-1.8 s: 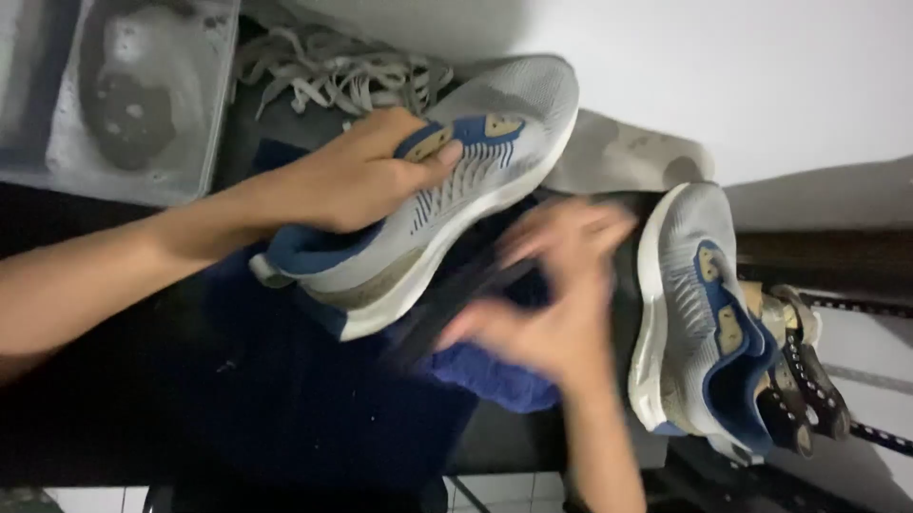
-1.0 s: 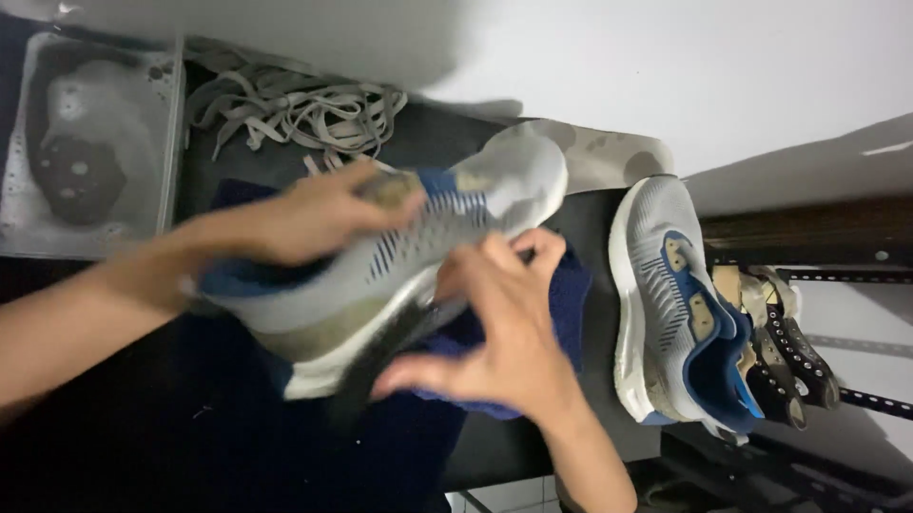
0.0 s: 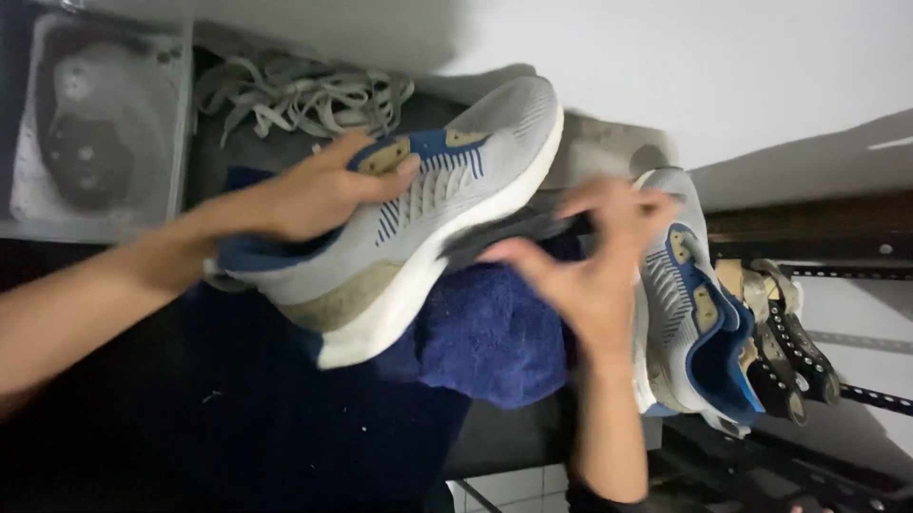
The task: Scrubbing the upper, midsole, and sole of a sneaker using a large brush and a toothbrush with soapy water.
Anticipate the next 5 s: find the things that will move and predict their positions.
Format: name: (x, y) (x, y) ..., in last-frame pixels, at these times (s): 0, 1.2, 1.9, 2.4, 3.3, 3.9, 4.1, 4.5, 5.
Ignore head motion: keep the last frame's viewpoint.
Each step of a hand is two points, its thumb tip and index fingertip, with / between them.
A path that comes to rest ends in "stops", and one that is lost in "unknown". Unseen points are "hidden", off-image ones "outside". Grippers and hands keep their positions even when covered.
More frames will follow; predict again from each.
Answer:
gray and blue sneaker: (399, 228) (402, 250) (339, 276) (320, 275) (326, 277) (322, 277) (325, 280) (319, 280) (318, 282)
black scrub brush: (528, 231) (604, 203) (587, 233) (551, 258) (613, 236) (607, 254) (547, 275) (579, 274) (576, 260)
left hand: (422, 166)/(392, 206) (438, 215)/(368, 235) (397, 246)/(326, 248) (375, 244)/(308, 242) (376, 251)/(309, 262) (371, 253)/(306, 258) (372, 259)/(325, 284) (366, 257)/(300, 262) (368, 251)/(304, 263)
right hand: (491, 261)/(557, 216) (565, 224)/(619, 194) (543, 270)/(618, 230) (506, 313)/(566, 250) (564, 275)/(631, 225) (563, 295)/(611, 240) (500, 325)/(575, 272) (547, 309)/(585, 256) (536, 299)/(583, 250)

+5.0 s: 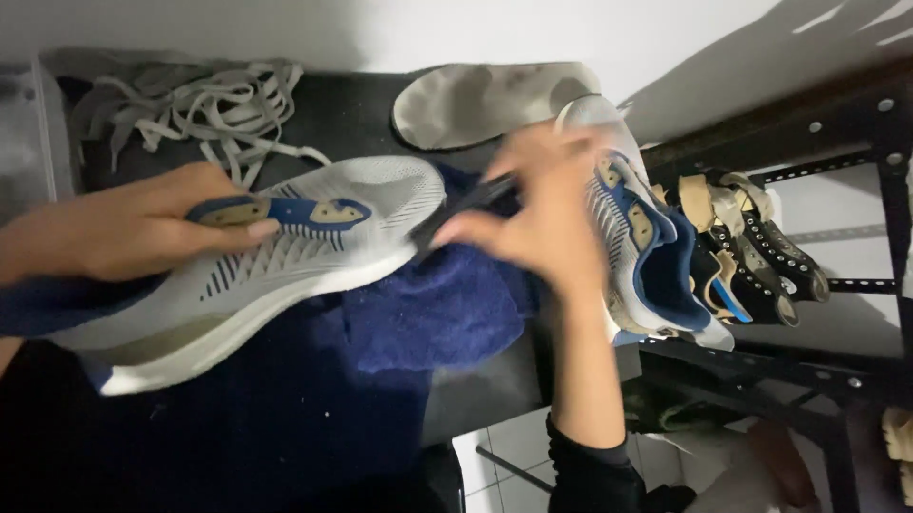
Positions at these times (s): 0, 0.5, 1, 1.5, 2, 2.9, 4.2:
gray and blue sneaker: (231, 278) (229, 259) (275, 257) (282, 247) (314, 228) (302, 231) (293, 193)
black scrub brush: (478, 200) (466, 208) (494, 168) (344, 270) (482, 155) (357, 263) (324, 305)
left hand: (276, 237)/(213, 263) (251, 209)/(209, 250) (307, 211)/(254, 250) (309, 188)/(231, 222) (333, 184)/(276, 219) (324, 182)/(275, 226) (291, 147)/(233, 190)
right hand: (441, 246)/(489, 189) (430, 250)/(486, 160) (454, 225)/(525, 136) (309, 343)/(376, 240) (443, 181)/(520, 127) (334, 338)/(375, 234) (307, 360)/(360, 262)

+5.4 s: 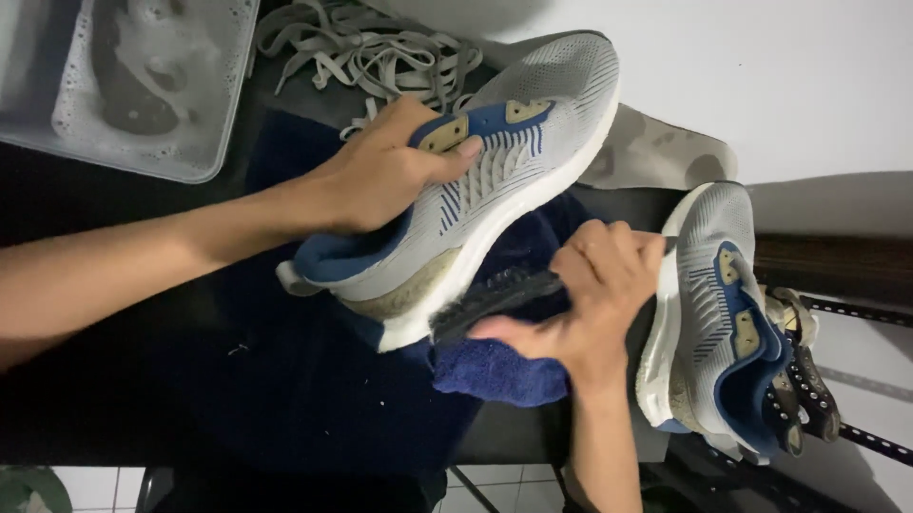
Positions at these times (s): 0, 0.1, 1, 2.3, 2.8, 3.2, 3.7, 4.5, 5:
gray and blue sneaker: (459, 192) (454, 197) (468, 198) (467, 207) (453, 198) (456, 194) (452, 209) stops
black scrub brush: (511, 296) (443, 334) (544, 270) (506, 289) (555, 246) (552, 261) (614, 220) (426, 367) (628, 270)
left hand: (484, 146)/(418, 171) (485, 146)/(414, 164) (487, 156)/(425, 174) (489, 166)/(422, 178) (474, 138)/(433, 179) (481, 138)/(421, 171) (488, 149)/(411, 184) (480, 154)/(413, 178) (477, 151)/(421, 175)
right hand: (467, 350)/(546, 285) (407, 379)/(507, 322) (496, 294)/(594, 268) (466, 324)/(528, 262) (501, 291)/(555, 245) (520, 284)/(572, 290) (557, 218)/(622, 249) (393, 407)/(501, 367) (547, 323)/(588, 248)

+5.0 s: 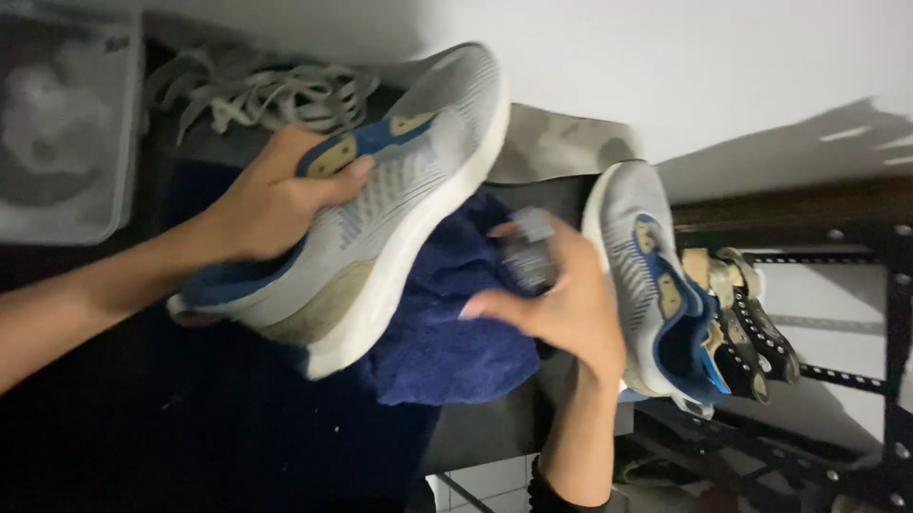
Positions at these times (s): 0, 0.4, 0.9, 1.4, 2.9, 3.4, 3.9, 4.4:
gray and blue sneaker: (359, 221) (364, 225) (367, 231) (378, 232) (406, 241) (403, 233) (384, 236) (397, 228)
black scrub brush: (528, 254) (562, 275) (597, 105) (483, 226) (439, 379) (301, 488) (431, 439) (358, 435)
crumpled blue cloth: (456, 331) (499, 299) (522, 153) (489, 178) (401, 357) (389, 380) (411, 424) (401, 358)
left hand: (372, 169)/(320, 200) (385, 161)/(332, 218) (390, 179)/(333, 230) (391, 181)/(340, 235) (402, 204)/(380, 255) (408, 205)/(356, 241) (395, 192)/(336, 221) (399, 187)/(346, 216)
right hand: (463, 316)/(491, 240) (531, 277)/(525, 269) (567, 150)/(609, 123) (500, 244)/(487, 168) (395, 375)/(397, 386) (384, 467)/(373, 394) (417, 474)/(417, 395) (377, 454)/(398, 350)

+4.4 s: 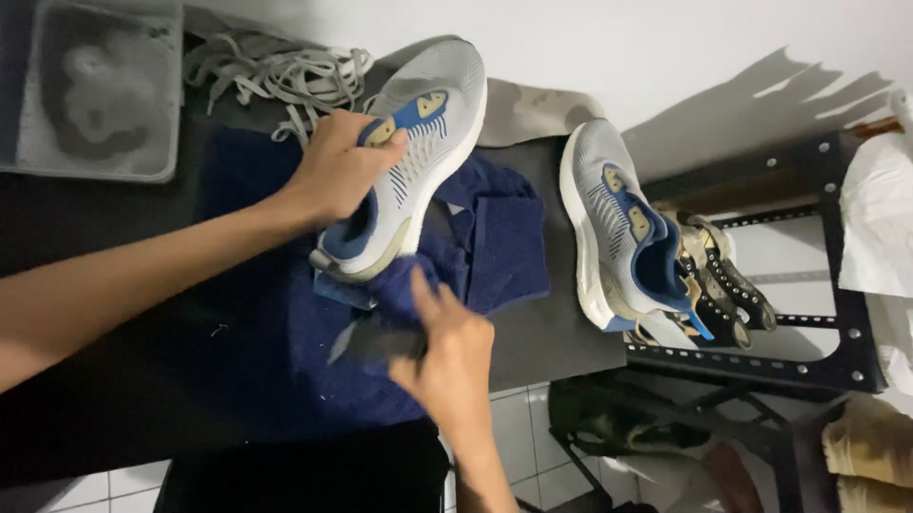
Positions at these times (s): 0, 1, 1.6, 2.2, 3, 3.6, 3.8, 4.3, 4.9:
gray and blue sneaker: (404, 168) (396, 172) (394, 171) (399, 175) (397, 220) (343, 315) (299, 286) (319, 284) (346, 275)
black scrub brush: (385, 343) (467, 295) (468, 275) (471, 263) (490, 270) (565, 293) (569, 308) (570, 313) (517, 263)
crumpled blue cloth: (414, 296) (509, 185) stops
left hand: (403, 134)/(360, 157) (402, 130)/(364, 175) (398, 129)/(360, 168) (403, 136)/(366, 176) (440, 313)/(409, 279) (556, 320)/(484, 252) (474, 292)/(442, 219) (398, 329)/(384, 276) (436, 201)/(403, 224)
right hand: (402, 362)/(414, 268) (454, 316)/(469, 270) (456, 268)/(476, 259) (463, 248)/(485, 255) (540, 269)/(503, 264) (577, 300)/(557, 284) (585, 296)/(551, 296) (607, 332)/(563, 306) (509, 259)/(536, 273)

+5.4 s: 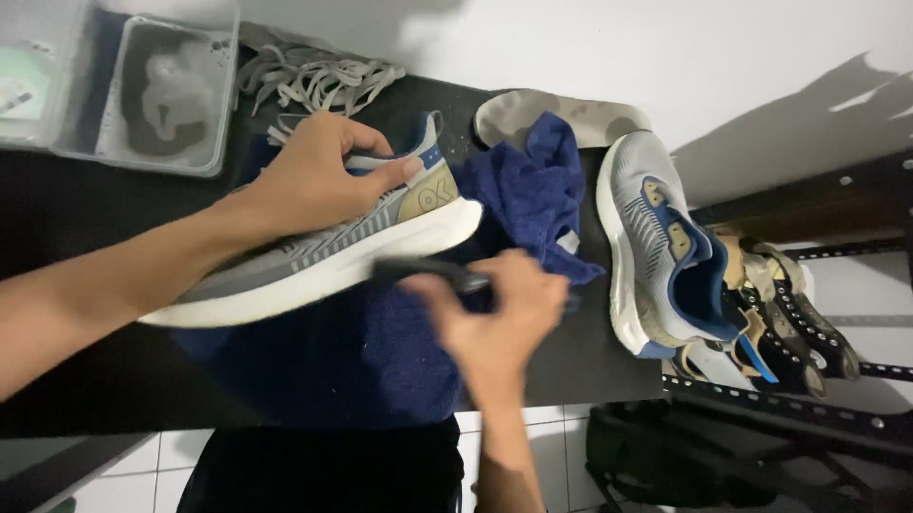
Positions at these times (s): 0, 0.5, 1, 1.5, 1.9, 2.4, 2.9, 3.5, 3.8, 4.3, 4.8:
gray and blue sneaker: (321, 239) (325, 251) (318, 253) (320, 257) (319, 260) (348, 221) (315, 173) (329, 192) (335, 184) (339, 199) (339, 204)
black scrub brush: (442, 275) (467, 282) (493, 247) (452, 272) (537, 264) (565, 191) (487, 116) (346, 354) (362, 355) (411, 310) (636, 232)
crumpled blue cloth: (531, 192) (531, 192) (531, 192) (531, 192) (531, 192) (519, 195) (471, 158) (450, 192) (367, 297) (510, 269) (559, 242)
left hand: (415, 159)/(391, 189) (422, 178)/(398, 200) (420, 179)/(397, 204) (418, 172)/(399, 208) (430, 191)/(398, 217) (443, 158)/(416, 125) (360, 103)/(370, 94) (398, 136)/(396, 115) (408, 152)/(407, 104) (402, 150)/(397, 104) (415, 172)/(409, 113)
right hand: (395, 282)/(465, 281) (440, 281)/(486, 273) (512, 248)/(510, 286) (434, 278)/(480, 293) (531, 261)/(567, 285) (523, 196)/(565, 174) (449, 129)/(467, 145) (370, 335)/(372, 234) (242, 405)/(226, 387) (456, 334)/(431, 254) (593, 194)/(623, 210)

